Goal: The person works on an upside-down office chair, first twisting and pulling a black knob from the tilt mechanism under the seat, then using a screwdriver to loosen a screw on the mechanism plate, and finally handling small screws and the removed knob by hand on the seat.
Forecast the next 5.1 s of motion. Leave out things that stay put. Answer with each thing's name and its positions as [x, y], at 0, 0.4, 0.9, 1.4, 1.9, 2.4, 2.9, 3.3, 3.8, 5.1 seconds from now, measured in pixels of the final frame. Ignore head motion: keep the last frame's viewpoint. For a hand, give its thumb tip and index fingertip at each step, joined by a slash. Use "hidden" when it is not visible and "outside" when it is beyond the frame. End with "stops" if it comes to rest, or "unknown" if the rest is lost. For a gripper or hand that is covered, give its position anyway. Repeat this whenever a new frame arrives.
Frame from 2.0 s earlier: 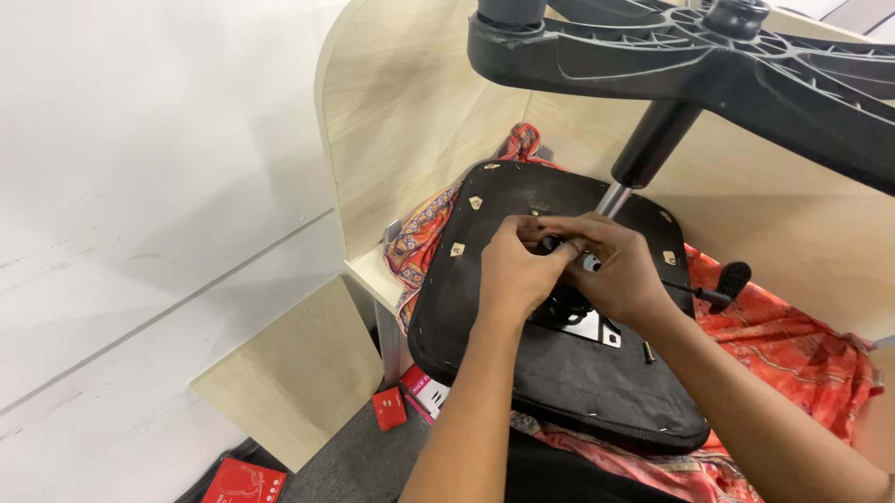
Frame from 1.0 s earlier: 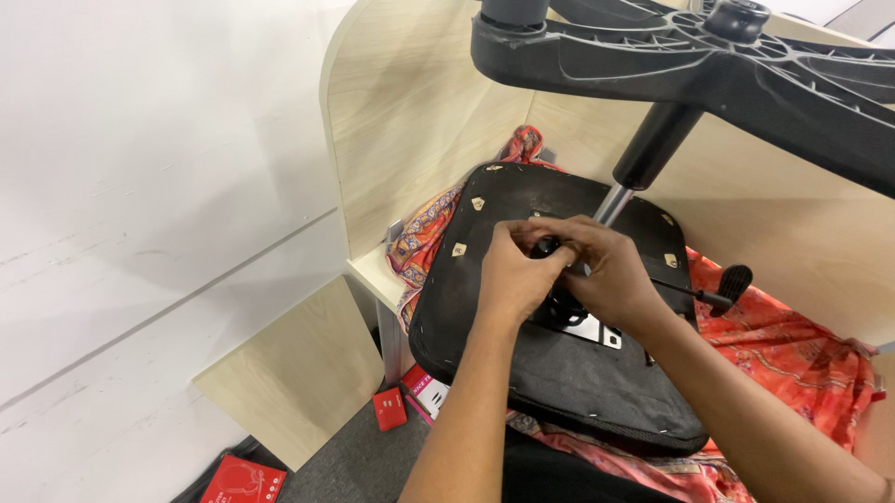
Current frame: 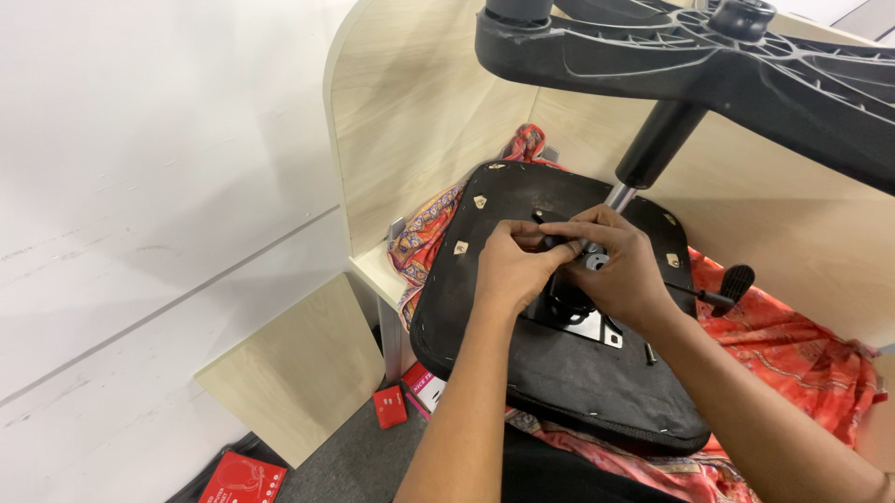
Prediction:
left hand: [570, 251]/[531, 234] [552, 263]/[550, 224] [562, 270]/[554, 245] [557, 269]/[529, 251] [563, 270]/[534, 249] [561, 265]/[547, 224] [553, 262]/[549, 229] [552, 263]/[548, 233] [553, 258]/[540, 231] [557, 256]/[544, 227]
right hand: [558, 264]/[546, 225] [580, 254]/[554, 230] [556, 257]/[550, 239] [549, 258]/[548, 240] [552, 255]/[551, 236] [557, 255]/[548, 231] [557, 246]/[546, 221] stops

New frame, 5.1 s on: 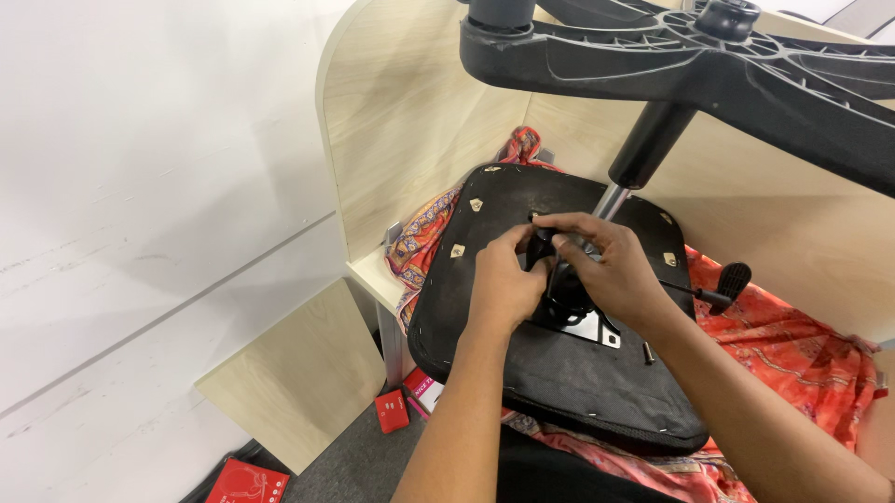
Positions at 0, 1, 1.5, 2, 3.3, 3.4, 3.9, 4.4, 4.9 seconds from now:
left hand: [552, 256]/[539, 227] [549, 263]/[523, 244] [556, 262]/[531, 242] [557, 256]/[544, 226] [556, 254]/[548, 224] [556, 256]/[550, 223] [556, 270]/[551, 236] [556, 262]/[546, 223] [559, 263]/[555, 230]
right hand: [553, 242]/[538, 223] [543, 248]/[536, 227] [541, 251]/[536, 235] [543, 248]/[534, 221] [547, 247]/[543, 220] [552, 244]/[551, 220] [557, 255]/[555, 232] stops

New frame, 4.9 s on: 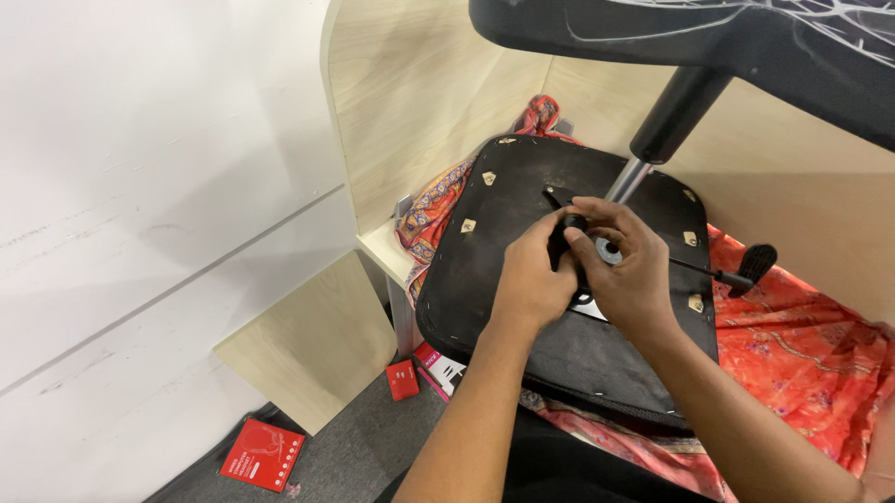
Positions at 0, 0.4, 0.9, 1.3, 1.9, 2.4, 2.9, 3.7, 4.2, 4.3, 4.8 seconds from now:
black plastic knob: [566, 238] [565, 236] [562, 236] [562, 237] [551, 235] [549, 234] [549, 232] [565, 230] [564, 231] [558, 233] [551, 234]
left hand: [574, 244]/[570, 208] [571, 244]/[568, 207] [573, 241]/[567, 209] [569, 247]/[566, 210] [561, 244]/[549, 208] [561, 243]/[546, 219] [554, 244]/[551, 202] [571, 239]/[559, 194] [575, 240]/[572, 203] [571, 241]/[562, 209] [566, 246]/[550, 212]
right hand: [568, 233]/[574, 204] [573, 228]/[573, 203] [563, 231]/[569, 202] [564, 228]/[563, 207] [563, 230]/[556, 205] [558, 233]/[554, 207] [563, 228]/[558, 204] [579, 226]/[587, 190] [572, 229]/[571, 196] [574, 229]/[566, 205] [564, 230]/[553, 211]

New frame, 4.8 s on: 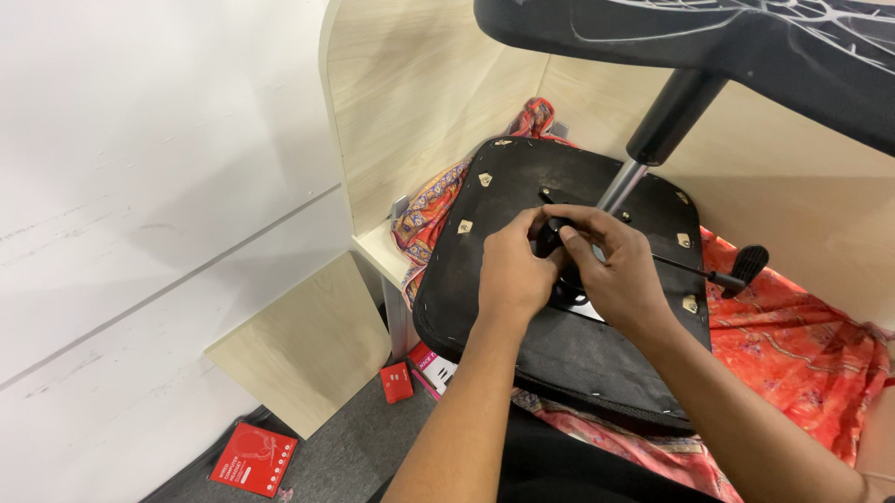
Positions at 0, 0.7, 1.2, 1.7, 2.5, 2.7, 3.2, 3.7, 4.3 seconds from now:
left hand: [564, 249]/[548, 215] [569, 248]/[547, 218] [559, 245]/[553, 215] [560, 254]/[542, 230] [562, 242]/[553, 204] [565, 256]/[537, 241] [564, 254]/[552, 220] [566, 243]/[553, 214] [557, 248]/[550, 226]
right hand: [563, 234]/[552, 215] [556, 240]/[554, 220] [551, 245]/[547, 223] [545, 247]/[545, 228] [560, 232]/[555, 205] [557, 240]/[557, 215] [561, 231]/[553, 211] [567, 228]/[560, 209] [553, 247]/[551, 224]

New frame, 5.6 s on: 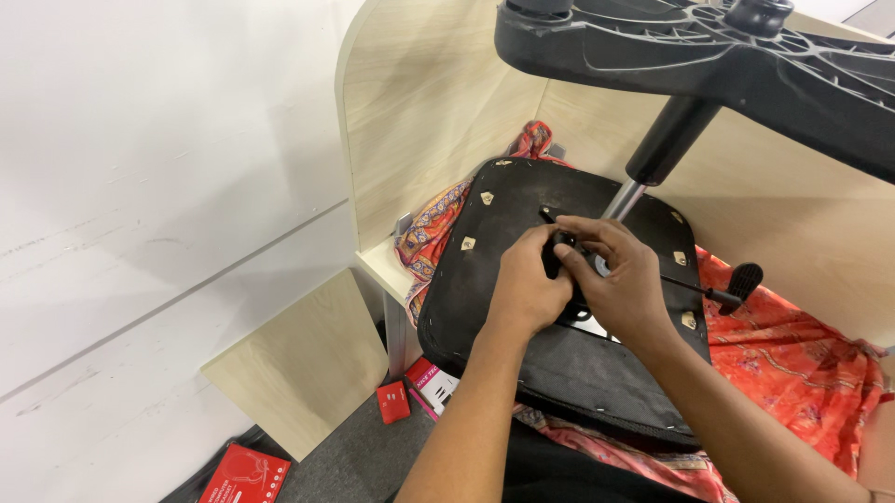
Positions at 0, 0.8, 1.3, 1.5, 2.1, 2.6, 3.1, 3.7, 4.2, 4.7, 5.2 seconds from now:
left hand: [570, 259]/[564, 226] [568, 264]/[549, 246] [566, 263]/[545, 238] [572, 253]/[562, 212] [554, 253]/[541, 211] [567, 259]/[567, 218] [572, 257]/[563, 218] [575, 258]/[572, 223] [573, 264]/[568, 224] [570, 261]/[560, 223] [573, 269]/[569, 236]
right hand: [561, 252]/[559, 220] [561, 248]/[554, 228] [560, 248]/[551, 229] [567, 240]/[559, 212] [550, 243]/[539, 221] [574, 241]/[569, 220] [575, 245]/[577, 219] [570, 253]/[567, 228] [567, 256]/[564, 227] [559, 261]/[558, 231] [561, 263]/[561, 239]

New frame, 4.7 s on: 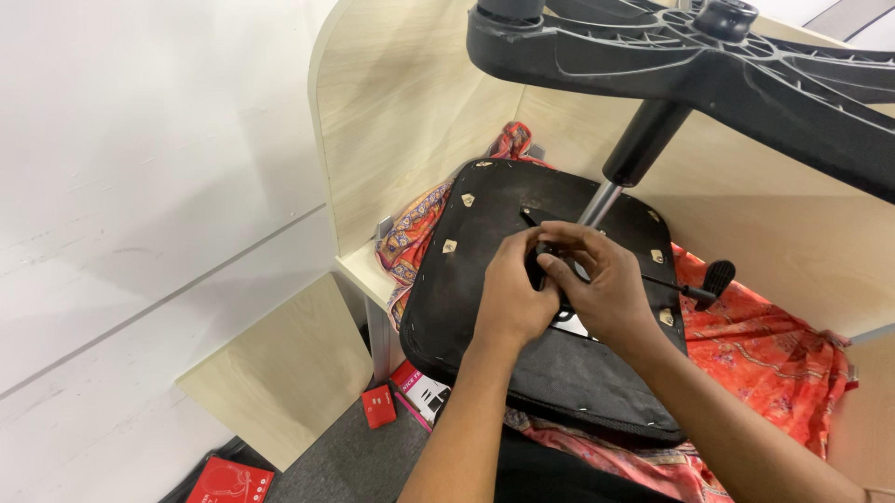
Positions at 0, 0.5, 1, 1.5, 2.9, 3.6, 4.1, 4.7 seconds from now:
left hand: [555, 262]/[544, 225] [558, 269]/[553, 237] [563, 275]/[542, 250] [560, 271]/[541, 249] [555, 264]/[543, 231] [554, 274]/[532, 252] [554, 272]/[538, 244] [556, 265]/[544, 242]

